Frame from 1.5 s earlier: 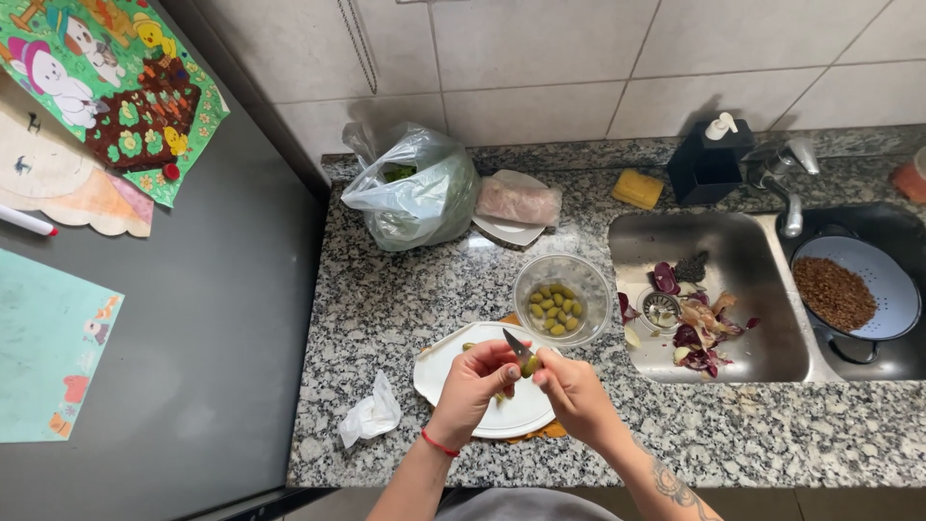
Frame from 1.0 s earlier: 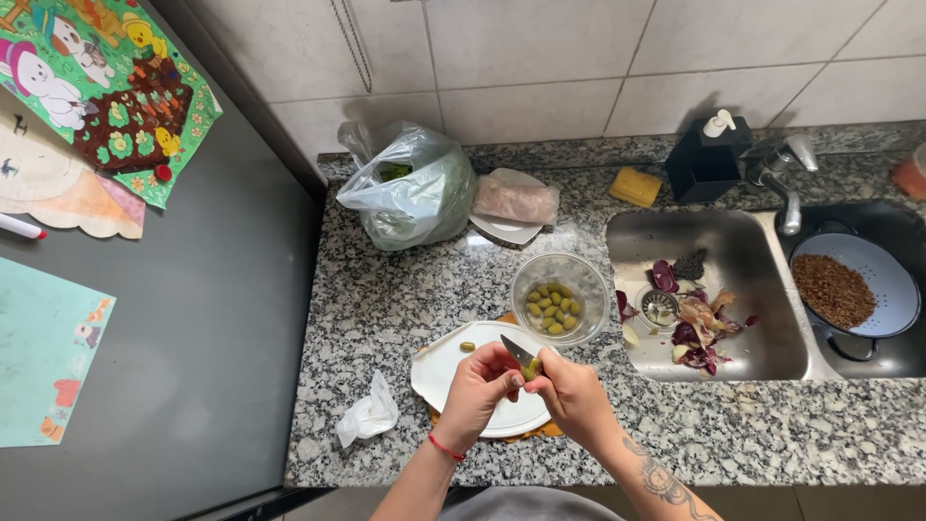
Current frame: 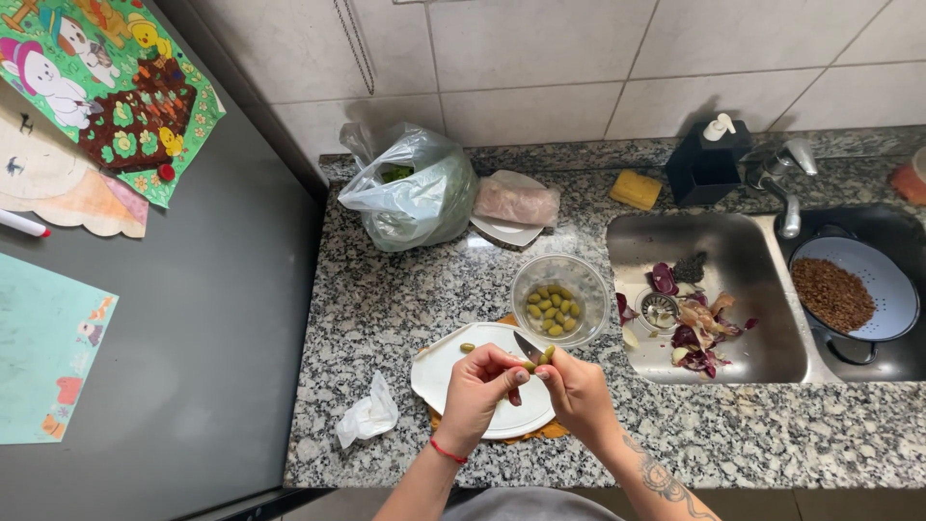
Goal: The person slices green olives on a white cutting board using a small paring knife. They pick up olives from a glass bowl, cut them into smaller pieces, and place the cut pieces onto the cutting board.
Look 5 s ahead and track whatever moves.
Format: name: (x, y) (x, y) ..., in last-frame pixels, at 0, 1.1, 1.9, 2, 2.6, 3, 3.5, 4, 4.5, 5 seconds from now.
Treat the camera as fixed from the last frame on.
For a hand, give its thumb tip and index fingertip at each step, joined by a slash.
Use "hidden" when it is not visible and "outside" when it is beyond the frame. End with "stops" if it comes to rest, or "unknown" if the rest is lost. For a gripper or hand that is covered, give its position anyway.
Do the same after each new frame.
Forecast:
small paring knife: (531, 352) (523, 352) (508, 359) (508, 354) (502, 360) (500, 363) (503, 366) (503, 359) stops
green olive: (528, 368) (527, 366) (514, 375) (514, 369) (504, 379) (503, 382) (505, 381) (489, 371) (503, 380) (506, 379)
left hand: (528, 372)/(520, 368) (522, 367)/(517, 369) (515, 369)/(517, 359) (513, 369)/(518, 357) (499, 380)/(500, 370) (501, 379)/(500, 376) (504, 379)/(502, 379) (488, 367)/(492, 356) (500, 380)/(501, 377) (506, 379)/(505, 380)
right hand: (541, 368)/(539, 372) (538, 367)/(528, 363) (522, 377)/(519, 394) (519, 373)/(521, 399) (511, 379)/(526, 395) (509, 384)/(525, 398) (511, 382)/(516, 402) (514, 367)/(526, 406) (507, 384)/(516, 393) (513, 384)/(526, 392)

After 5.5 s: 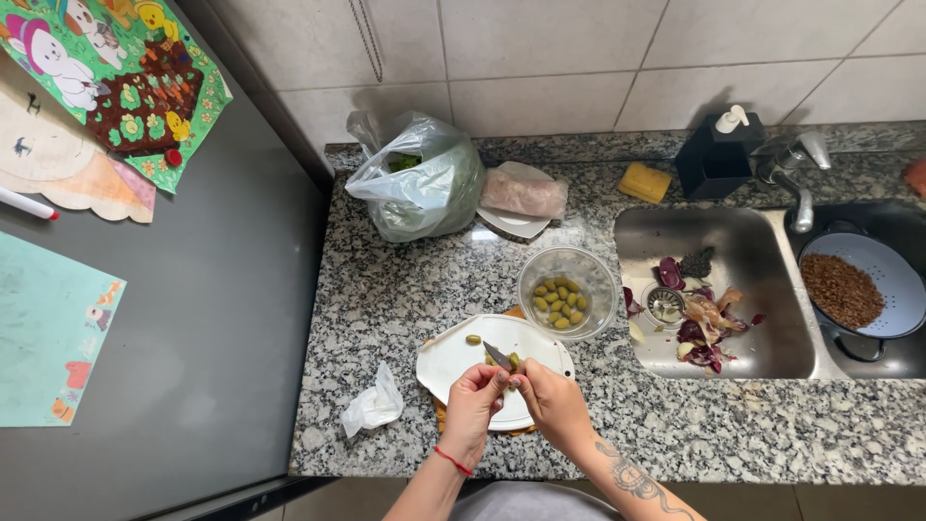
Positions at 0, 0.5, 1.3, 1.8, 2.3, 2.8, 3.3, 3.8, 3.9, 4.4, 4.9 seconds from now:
small paring knife: (502, 360) (503, 357) (503, 374) (530, 373) (699, 331) (764, 353) (521, 343) (495, 351) stops
green olive: hidden hidden hidden hidden hidden hidden (519, 358) (501, 368) (503, 367) (506, 361) (509, 367)
left hand: (508, 371)/(504, 375) (506, 379)/(502, 370) (500, 375)/(492, 372) (494, 380)/(491, 376) (557, 322)/(562, 321) (575, 314)/(567, 315) (512, 360)/(516, 350) (496, 369)/(499, 365) (498, 367)/(500, 365) (501, 362)/(506, 357) (505, 372)/(494, 365)
right hand: (515, 378)/(529, 387) (509, 385)/(514, 398) (510, 372)/(524, 408) (529, 370)/(517, 402) (666, 349)/(667, 341) (752, 362)/(730, 360) (522, 366)/(544, 373) (502, 372)/(524, 379) (504, 371)/(526, 376) (511, 361)/(523, 376) (513, 377)/(526, 383)

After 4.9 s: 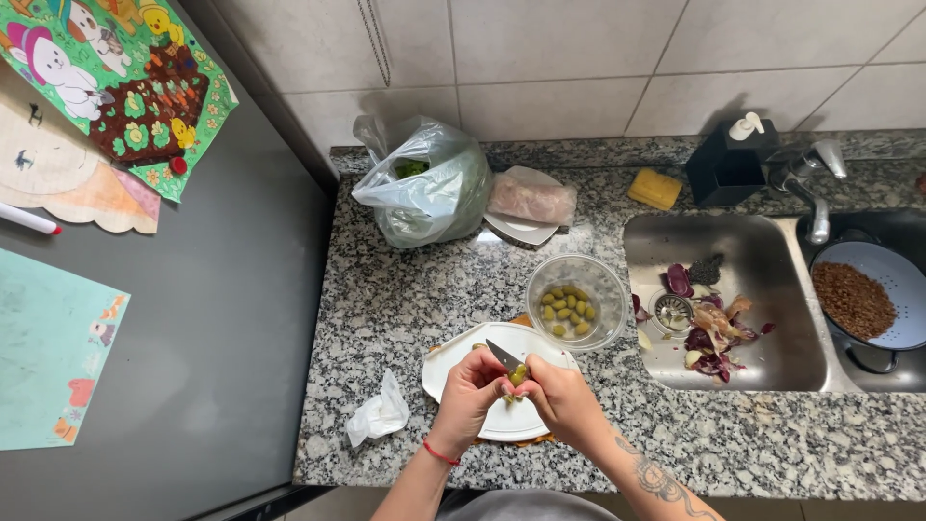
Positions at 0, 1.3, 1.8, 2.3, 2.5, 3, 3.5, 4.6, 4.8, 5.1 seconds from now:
small paring knife: (509, 360) (522, 369) (528, 372) (521, 367) (516, 368) (518, 367) (514, 353) (508, 376) (505, 379) (504, 369)
left hand: (512, 381)/(501, 373) (512, 389)/(513, 379) (521, 389)/(517, 386) (521, 386)/(515, 379) (520, 384)/(513, 380) (522, 387)/(516, 380) (517, 380)/(511, 372) (522, 399)/(508, 393) (521, 396)/(510, 388) (509, 385)/(508, 378)

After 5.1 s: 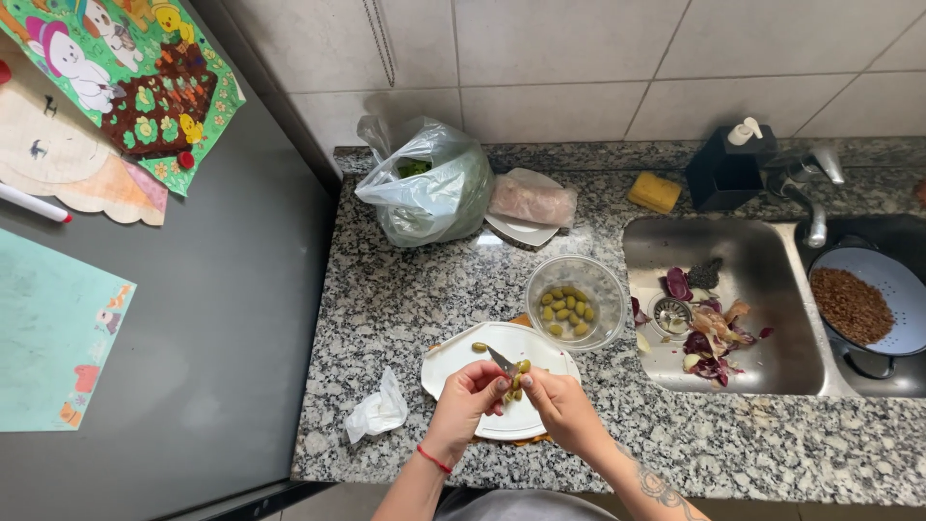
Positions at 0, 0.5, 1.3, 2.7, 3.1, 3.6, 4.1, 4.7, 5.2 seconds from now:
small paring knife: (506, 365) (510, 368) (530, 379) (676, 331) (724, 329) (531, 353) (522, 358) stops
green olive: hidden hidden hidden hidden (592, 307) (530, 370) (525, 372) (523, 374) (505, 374)
left hand: (511, 381)/(510, 375) (518, 382)/(514, 381) (503, 387)/(500, 374) (573, 322)/(577, 327) (588, 318)/(588, 311) (524, 370)/(532, 362) (522, 374)/(524, 369) (521, 375)/(509, 373) (514, 379)/(500, 365)
right hand: (522, 379)/(520, 399) (520, 390)/(523, 386) (530, 380)/(518, 401) (651, 339)/(656, 340) (702, 338)/(687, 346) (535, 373)/(557, 376) (527, 377)/(545, 385) (527, 383)/(539, 389) (527, 376)/(530, 407)

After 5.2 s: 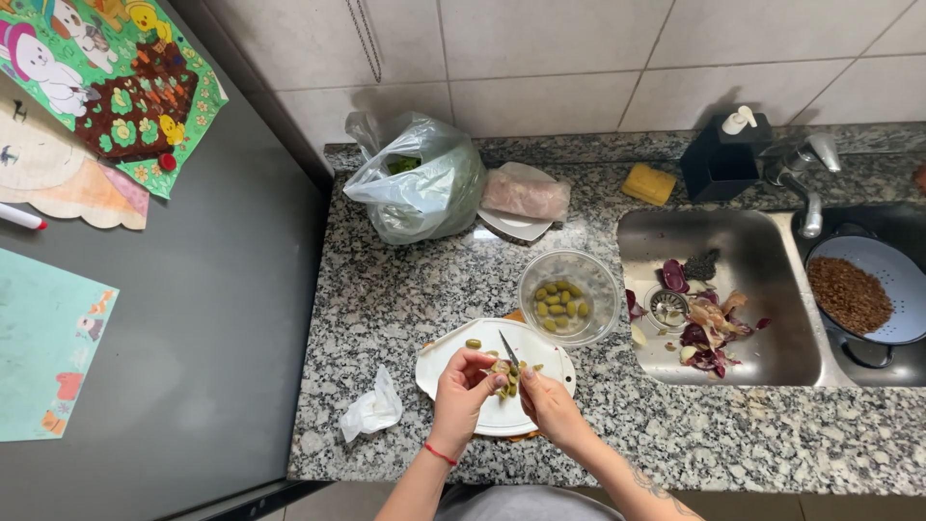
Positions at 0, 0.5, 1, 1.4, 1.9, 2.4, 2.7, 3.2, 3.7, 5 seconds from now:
green olive: (499, 372) (518, 379) (526, 378) (524, 374) (520, 377) (518, 378) (514, 375) (520, 377) stops
left hand: (508, 376)/(494, 362) (515, 385)/(515, 370) (524, 384)/(520, 376) (523, 379)/(516, 378) (516, 382)/(513, 370) (521, 384)/(508, 387) (514, 378)/(516, 366) (514, 377)/(517, 373) (518, 382)/(518, 373) (514, 380)/(511, 377)
right hand: (522, 373)/(526, 404) (526, 381)/(531, 388) (531, 384)/(534, 386) (528, 380)/(533, 386) (521, 386)/(537, 396) (521, 385)/(538, 407) (526, 371)/(538, 403) (523, 379)/(530, 389) (523, 383)/(534, 389) (517, 390)/(535, 399)

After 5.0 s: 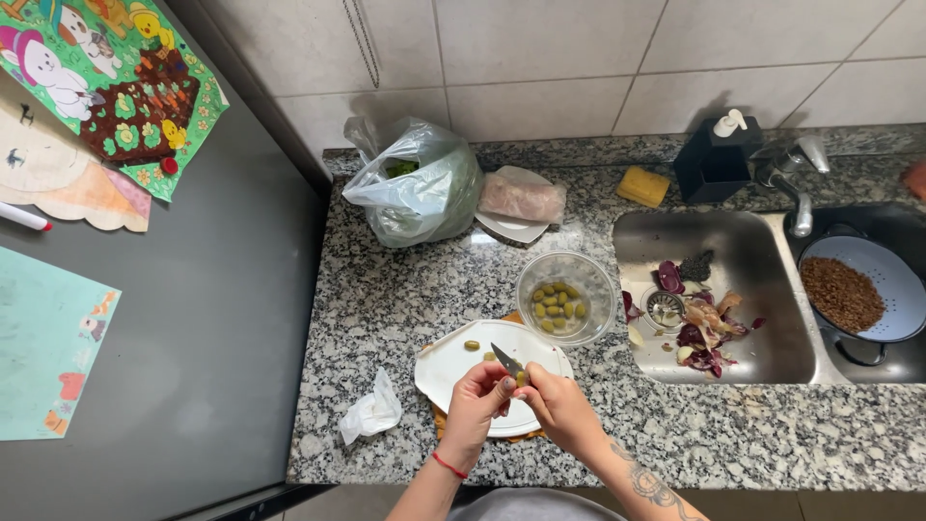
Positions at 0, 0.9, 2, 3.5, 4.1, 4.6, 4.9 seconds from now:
small paring knife: (511, 365) (495, 379) (535, 367) (795, 391) (533, 359) (519, 362) (518, 363)
green olive: (519, 379) (501, 393) hidden hidden hidden hidden hidden
left hand: (513, 379)/(510, 377) (497, 392)/(497, 389) (480, 388)/(475, 386) (574, 305)/(579, 305) (528, 376)/(527, 363) (517, 383)/(518, 377) (518, 380)/(515, 379)
right hand: (517, 389)/(534, 398) (505, 389)/(510, 411) (527, 390)/(538, 405) (748, 398)/(751, 394) (538, 376)/(559, 386) (526, 384)/(545, 390) (525, 380)/(546, 391)

